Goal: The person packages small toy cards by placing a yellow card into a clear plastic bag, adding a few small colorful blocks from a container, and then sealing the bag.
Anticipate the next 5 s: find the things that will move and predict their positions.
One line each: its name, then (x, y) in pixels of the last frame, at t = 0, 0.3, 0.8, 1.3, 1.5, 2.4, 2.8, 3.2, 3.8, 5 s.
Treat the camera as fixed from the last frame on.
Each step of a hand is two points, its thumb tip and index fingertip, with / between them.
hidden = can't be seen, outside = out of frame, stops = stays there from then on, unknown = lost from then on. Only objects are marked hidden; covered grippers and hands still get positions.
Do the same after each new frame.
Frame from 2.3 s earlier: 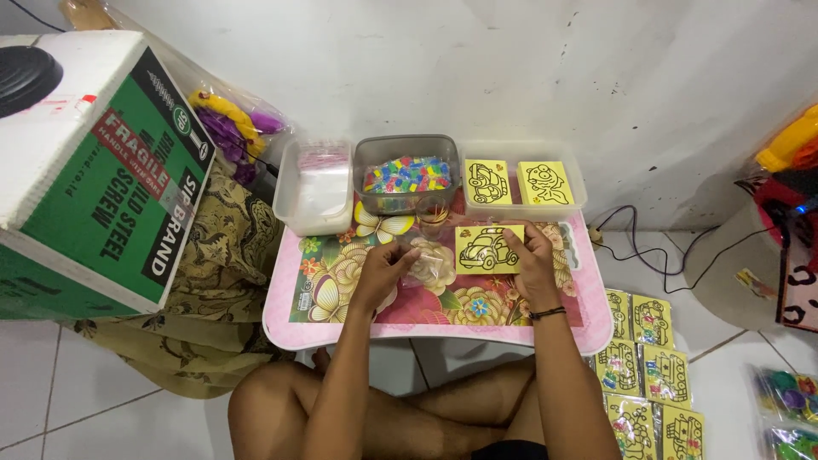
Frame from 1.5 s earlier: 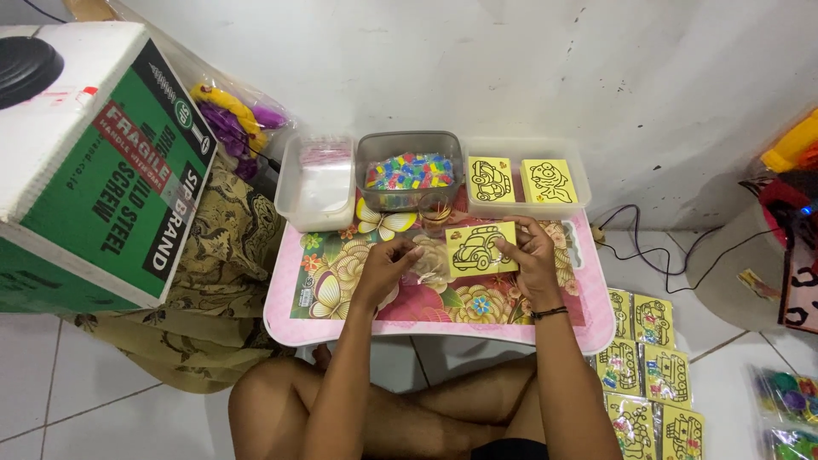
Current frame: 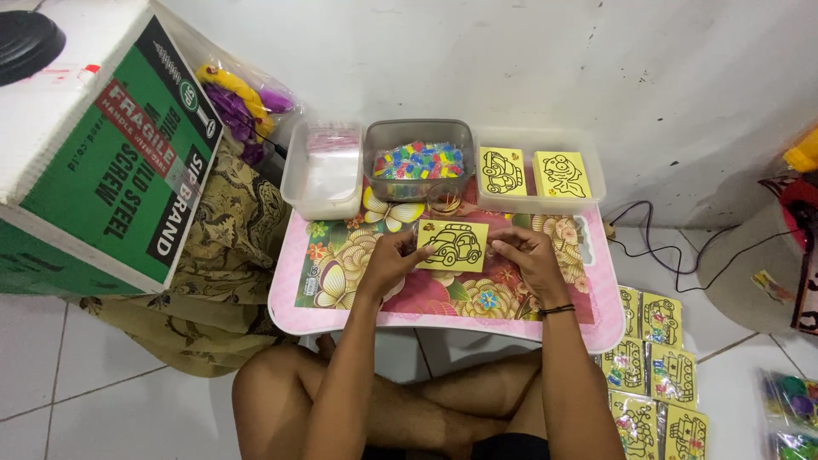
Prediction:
yellow car picture card: (452, 245) (442, 250) (438, 244) (415, 230) (403, 220) (402, 220) (404, 221) (401, 221) (408, 224) (424, 233)
clear plastic bag: (465, 245) (457, 249) (454, 243) (432, 229) (422, 216) (419, 214) (421, 215) (419, 215) (425, 219) (442, 231)
left hand: (437, 249)/(421, 262) (433, 250)/(416, 262) (427, 244)/(427, 247) (404, 227)/(401, 237) (391, 218)/(395, 221) (389, 215)/(395, 219) (388, 217)/(393, 220) (386, 218)/(391, 221) (392, 218)/(397, 225) (408, 228)/(411, 230)
right hand: (491, 246)/(492, 235) (487, 247)/(484, 236) (492, 238)/(486, 247) (500, 225)/(498, 212) (466, 226)/(466, 205) (461, 227)/(460, 218) (475, 204)/(465, 199) (492, 194)/(486, 189) (455, 205)/(460, 210) (518, 232)/(519, 233)

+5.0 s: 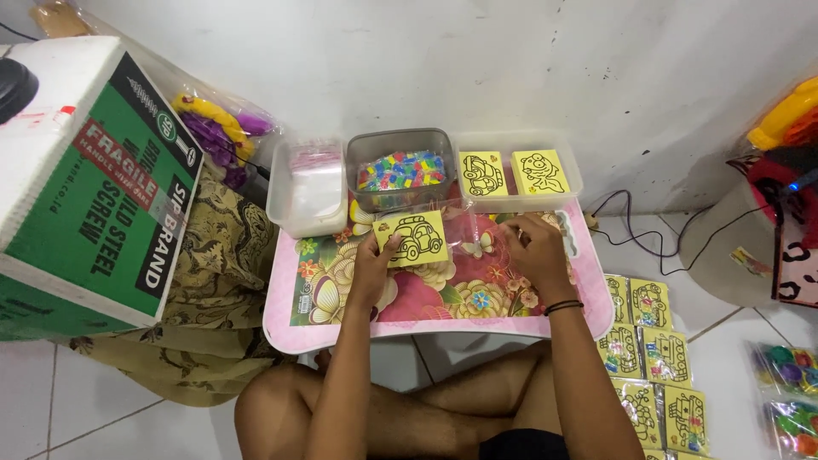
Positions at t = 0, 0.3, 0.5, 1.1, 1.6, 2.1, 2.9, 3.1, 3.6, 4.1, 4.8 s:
yellow car picture card: (412, 239) (411, 240) (412, 239) (411, 245) (414, 243) (417, 247) (425, 256) (424, 256) stops
clear plastic bag: (428, 235) (428, 236) (428, 235) (429, 241) (430, 240) (435, 240) (442, 250) (441, 251) (443, 260) (442, 263) (438, 257)
left hand: (395, 235)/(399, 238) (395, 234)/(398, 236) (396, 234)/(398, 237) (397, 237)/(401, 244) (400, 233)/(402, 244) (405, 239)/(402, 248) (416, 264)/(412, 251) (412, 260)/(413, 250) (415, 259)/(406, 235) (415, 256)/(419, 254) (411, 251)/(417, 255)
right hand: (500, 229)/(502, 230) (496, 236)/(501, 236) (498, 243)/(501, 241) (488, 234)/(486, 225) (485, 240)/(486, 235) (487, 231)/(489, 219) (455, 229)/(455, 219) (448, 235)/(450, 226) (441, 242)/(444, 231) (436, 245)/(438, 234) (444, 241)/(441, 234)

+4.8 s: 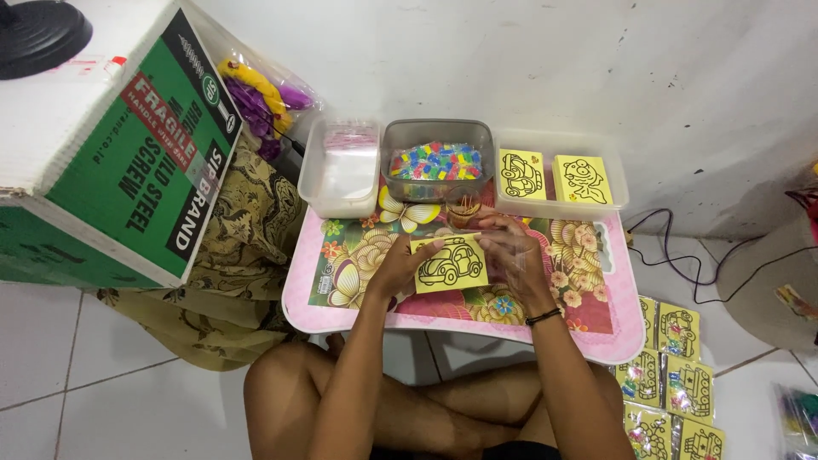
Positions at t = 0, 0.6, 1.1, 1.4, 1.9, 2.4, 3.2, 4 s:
yellow car picture card: (450, 262) (450, 266) (452, 264) (450, 263) (451, 263) (451, 261) (450, 261) (404, 230)
clear plastic bag: (467, 259) (468, 265) (468, 263) (467, 262) (467, 261) (466, 260) (466, 258) (420, 218)
left hand: (439, 249)/(444, 254) (441, 252)/(444, 250) (439, 253)/(443, 260) (438, 252)/(443, 252) (436, 251)/(442, 258) (437, 247)/(440, 260) (435, 247)/(443, 252) (382, 222)/(399, 219)
right hand: (476, 244)/(473, 236) (468, 260)/(466, 244) (476, 258)/(466, 245) (472, 252)/(458, 241) (476, 255)/(465, 239) (475, 253)/(459, 239) (480, 248)/(464, 235) (472, 233)/(475, 229)

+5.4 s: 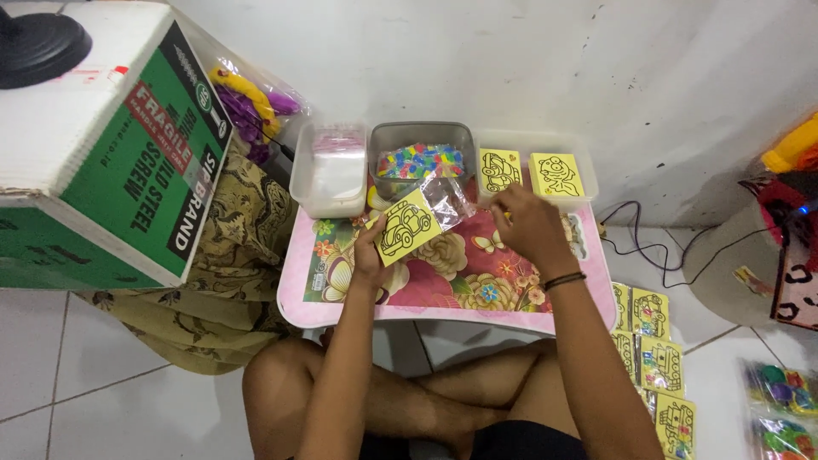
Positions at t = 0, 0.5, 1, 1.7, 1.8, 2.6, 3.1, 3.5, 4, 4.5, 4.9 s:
yellow car picture card: (404, 226) (410, 230) (411, 231) (412, 231) (412, 231) (412, 232) (413, 232) (414, 233) (413, 234) (417, 235) (428, 246)
clear plastic bag: (419, 217) (424, 220) (426, 221) (428, 221) (427, 221) (427, 222) (428, 224) (429, 225) (428, 226) (432, 229) (445, 240)
left hand: (382, 219)/(391, 217) (386, 219)/(393, 224) (388, 220)/(396, 222) (389, 220)/(398, 222) (389, 221)/(398, 223) (389, 219)/(396, 222) (390, 221)/(396, 224) (390, 222)/(396, 225) (390, 221)/(397, 224) (393, 223)/(400, 227) (407, 233)/(416, 236)
right hand: (493, 209)/(497, 209) (494, 240)/(495, 237) (498, 237)/(502, 236) (498, 240)/(502, 241) (499, 232)/(504, 235) (503, 237)/(510, 240) (504, 229)/(508, 221) (507, 229)/(508, 224) (509, 228)/(512, 225) (509, 231)/(511, 226) (511, 228)/(523, 212)

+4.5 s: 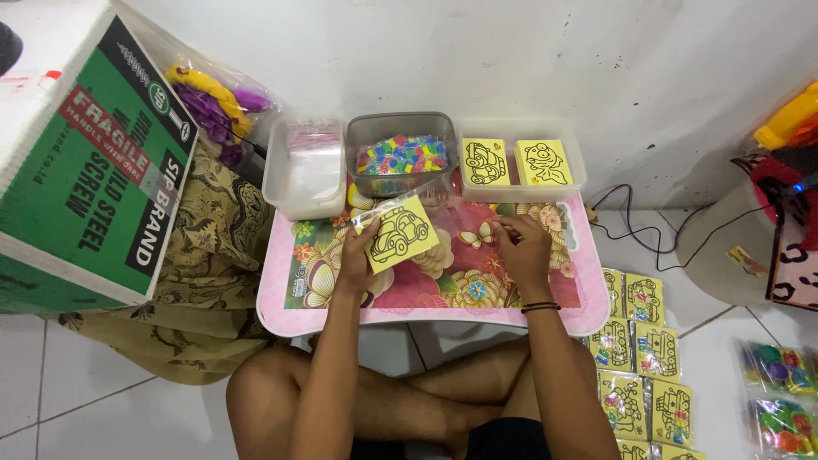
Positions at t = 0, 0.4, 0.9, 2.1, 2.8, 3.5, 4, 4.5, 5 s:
yellow car picture card: (399, 234) (411, 244) (411, 243) (415, 247) (364, 218) (351, 217) (353, 221) (349, 222) (372, 224)
clear plastic bag: (414, 226) (429, 237) (428, 237) (430, 242) (374, 204) (358, 198) (361, 202) (356, 202) (387, 213)
left hand: (374, 222)/(381, 226) (389, 232)/(398, 234) (389, 231)/(399, 232) (400, 236)/(405, 244) (338, 215)/(354, 209) (328, 217)/(340, 205) (330, 218)/(345, 207) (324, 216)/(339, 210) (345, 220)/(363, 216)
right hand: (493, 226)/(496, 221) (495, 223)/(507, 206) (491, 216)/(494, 208) (453, 235)/(452, 228) (468, 174)/(464, 174) (410, 134)/(419, 148) (408, 140)/(403, 137) (396, 145)/(394, 145) (445, 158)/(432, 149)

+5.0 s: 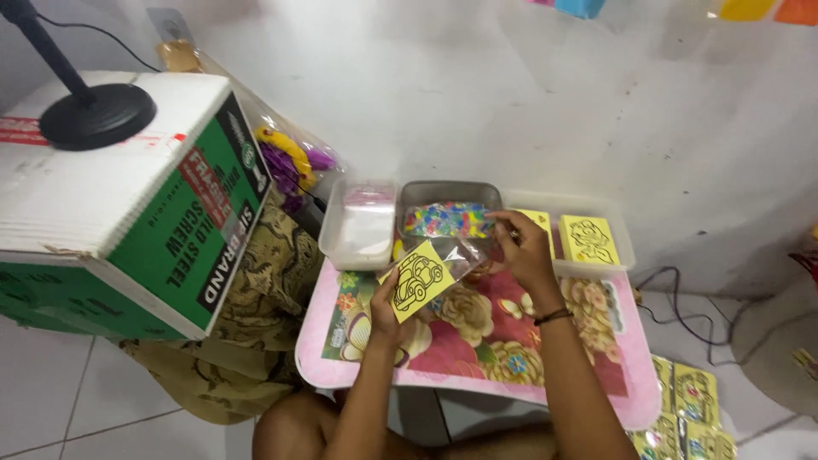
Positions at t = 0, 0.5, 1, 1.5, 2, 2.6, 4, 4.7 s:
yellow car picture card: (417, 279) (442, 298) (450, 303) (455, 305) (462, 311) (467, 312) (466, 308) (462, 301)
clear plastic bag: (432, 270) (460, 294) (468, 299) (473, 302) (481, 310) (484, 312) (484, 307) (479, 298)
small packet of colorful blocks: (489, 227) (508, 283) (500, 299) (485, 302) (477, 312) (470, 310) (464, 314) (454, 311)
left hand: (392, 272)/(408, 270) (423, 283)/(427, 292) (435, 288)/(441, 297) (438, 291)/(445, 304) (449, 293)/(453, 305) (459, 300)/(447, 318) (452, 297)/(456, 299) (451, 290)/(448, 302)
right hand: (498, 226)/(486, 216) (522, 280)/(516, 269) (489, 297)/(501, 289) (486, 306)/(504, 294) (481, 311)/(492, 298) (476, 302)/(489, 294) (481, 317)/(486, 277) (500, 288)/(497, 271)

